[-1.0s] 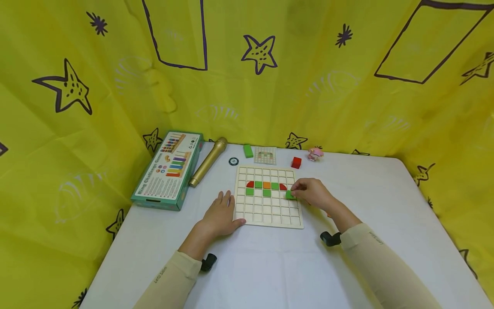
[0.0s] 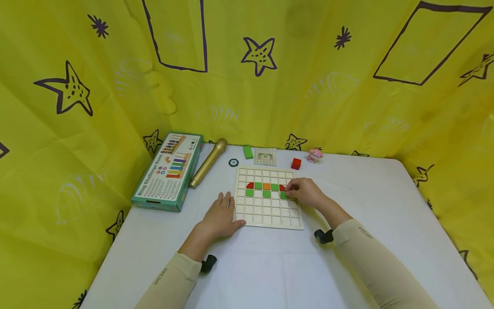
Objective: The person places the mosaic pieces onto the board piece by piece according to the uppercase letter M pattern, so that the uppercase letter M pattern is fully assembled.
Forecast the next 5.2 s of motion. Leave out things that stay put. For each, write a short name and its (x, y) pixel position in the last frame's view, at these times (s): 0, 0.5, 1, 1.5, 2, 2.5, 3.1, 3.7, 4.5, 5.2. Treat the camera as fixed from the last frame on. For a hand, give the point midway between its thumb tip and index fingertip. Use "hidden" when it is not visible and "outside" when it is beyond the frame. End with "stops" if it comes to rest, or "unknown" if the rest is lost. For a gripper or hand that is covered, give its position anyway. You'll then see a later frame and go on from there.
right hand: (289, 193) (289, 195) (290, 197) (288, 197) (293, 197) (304, 200) (314, 202) (326, 206) (333, 213) (333, 216)

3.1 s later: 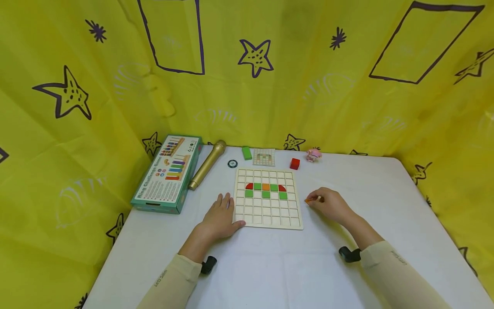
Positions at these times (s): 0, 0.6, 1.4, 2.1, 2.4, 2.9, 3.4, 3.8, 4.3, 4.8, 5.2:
orange square mosaic tile: hidden hidden (330, 213) (330, 213) (330, 213) (324, 203) (304, 196) (293, 194) (274, 196) (261, 198) (255, 199)
right hand: (313, 202) (325, 206) (332, 212) (332, 215) (332, 213) (326, 201) (307, 195) (296, 193) (276, 195) (263, 197) (258, 197)

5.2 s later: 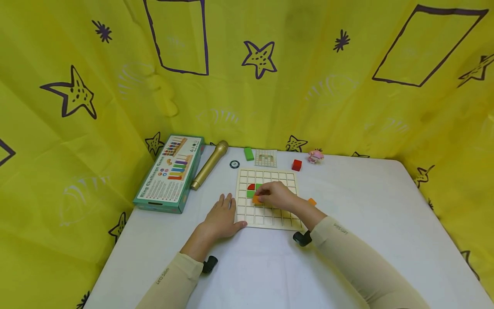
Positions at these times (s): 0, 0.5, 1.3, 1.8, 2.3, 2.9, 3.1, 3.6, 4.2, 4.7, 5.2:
right hand: (260, 198) (255, 200) (254, 202) (253, 202) (255, 202) (273, 198) (280, 197) (297, 197) (312, 199) (314, 202) (315, 202)

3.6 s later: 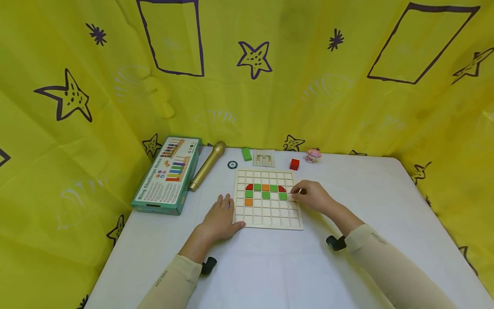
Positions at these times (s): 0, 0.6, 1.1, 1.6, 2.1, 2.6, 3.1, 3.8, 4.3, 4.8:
orange square mosaic tile: (309, 201) (309, 201) (309, 201) (309, 201) (308, 202) (307, 202) (304, 198) (293, 200) (286, 203) (284, 203)
right hand: (295, 196) (309, 198) (312, 201) (313, 201) (311, 203) (311, 201) (308, 197) (298, 199) (291, 201) (289, 203)

